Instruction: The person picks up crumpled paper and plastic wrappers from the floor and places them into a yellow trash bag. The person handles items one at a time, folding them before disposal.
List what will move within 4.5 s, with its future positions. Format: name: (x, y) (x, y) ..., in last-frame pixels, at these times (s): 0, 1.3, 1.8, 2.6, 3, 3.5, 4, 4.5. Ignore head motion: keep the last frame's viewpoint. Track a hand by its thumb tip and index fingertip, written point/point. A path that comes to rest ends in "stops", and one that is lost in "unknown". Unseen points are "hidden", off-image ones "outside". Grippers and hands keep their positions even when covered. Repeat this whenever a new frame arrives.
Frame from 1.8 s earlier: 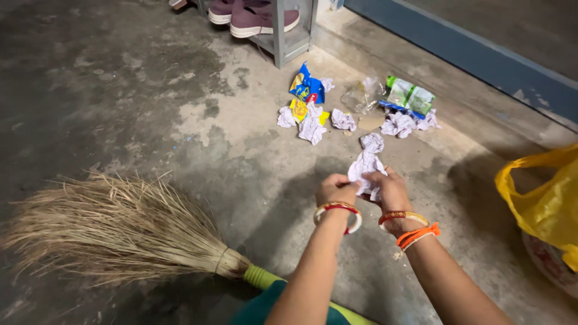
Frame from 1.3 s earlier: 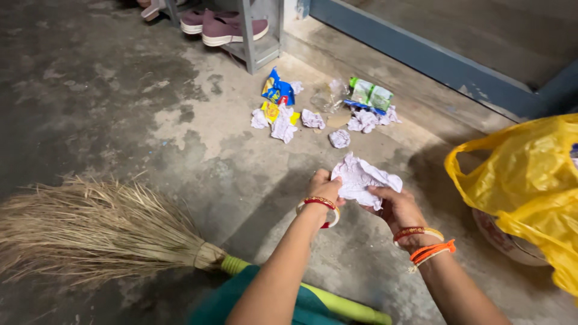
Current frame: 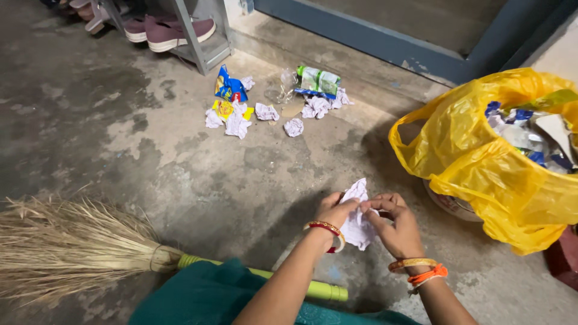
crumpled white paper: (358, 217) (364, 211) (353, 203) (355, 200) (361, 201) (357, 196) (353, 199) (367, 204)
left hand: (356, 202)/(358, 199) (360, 207)/(357, 199) (349, 200)/(348, 193) (349, 198)/(345, 188) (362, 206)/(351, 191) (360, 201)/(353, 193) (350, 198)/(349, 194) (364, 202)/(361, 199)
right hand: (367, 215)/(365, 206) (371, 200)/(376, 195) (352, 210)/(355, 193) (355, 208)/(356, 197) (367, 202)/(366, 197) (369, 198)/(368, 193) (362, 199)/(370, 186) (375, 198)/(374, 192)

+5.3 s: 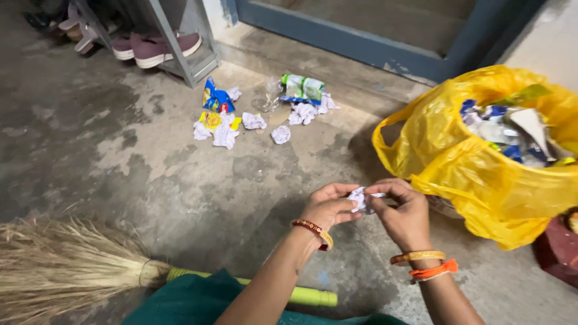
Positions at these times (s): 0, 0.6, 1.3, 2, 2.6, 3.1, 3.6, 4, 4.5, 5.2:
crumpled white paper: (363, 200) (481, 167) (550, 149) hidden hidden hidden hidden (551, 154) stops
left hand: (353, 202)/(356, 190) (472, 165)/(463, 154) (540, 147)/(537, 137) (517, 149)/(517, 145) (508, 150)/(507, 148) (517, 163)/(539, 151) (347, 177)/(356, 171) (245, 165)/(248, 157) (245, 160)/(243, 151) (251, 159)/(252, 150)
right hand: (371, 200)/(368, 191) (487, 174)/(491, 157) (571, 156)/(575, 143) (536, 146)/(533, 140) (505, 156)/(505, 160) (522, 146)/(528, 145) (507, 135)/(515, 134) (338, 169)/(339, 167) (292, 158)/(292, 155) (279, 141)/(281, 134)

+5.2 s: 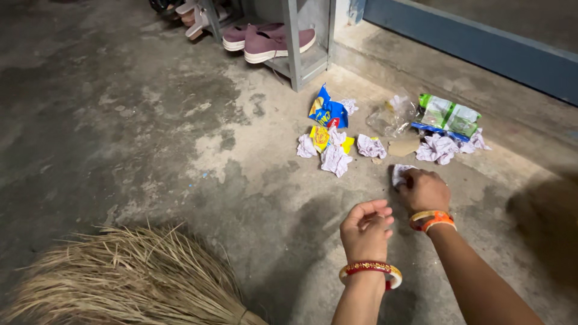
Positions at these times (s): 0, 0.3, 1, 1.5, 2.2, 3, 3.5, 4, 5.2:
crumpled white paper: (403, 176) (406, 197) (438, 251) (483, 283) outside outside outside outside outside
left hand: (383, 217)/(385, 204) (393, 237)/(383, 201) (425, 239)/(424, 241) (486, 269)/(466, 273) outside outside (546, 282)/(536, 273) (542, 298)/(537, 296) (515, 310)/(508, 298)
right hand: (402, 184)/(405, 176) (410, 209)/(412, 200) (453, 260)/(450, 237) (507, 301)/(502, 286) outside outside outside outside outside

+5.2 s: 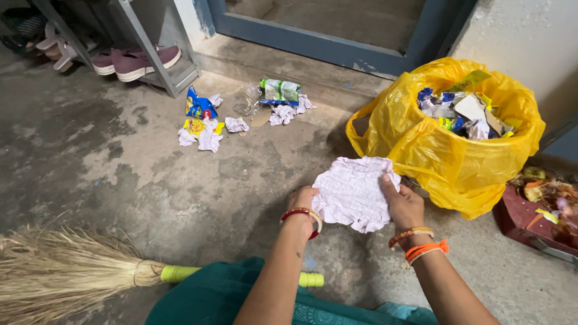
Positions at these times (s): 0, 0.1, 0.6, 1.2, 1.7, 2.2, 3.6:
crumpled white paper: (355, 192) (351, 190) (347, 171) (361, 161) (358, 161) (348, 163) (355, 189)
left hand: (316, 189)/(318, 187) (314, 188)/(312, 182) (317, 183)/(318, 175) (347, 186)/(342, 187) (347, 189)/(346, 175) (345, 178)/(340, 173) (347, 179)/(343, 176)
right hand: (384, 180)/(378, 184) (380, 176)/(375, 177) (344, 203)/(360, 171) (354, 185)/(371, 176) (356, 196)/(354, 172) (372, 183)/(379, 159) (366, 194)/(368, 168)

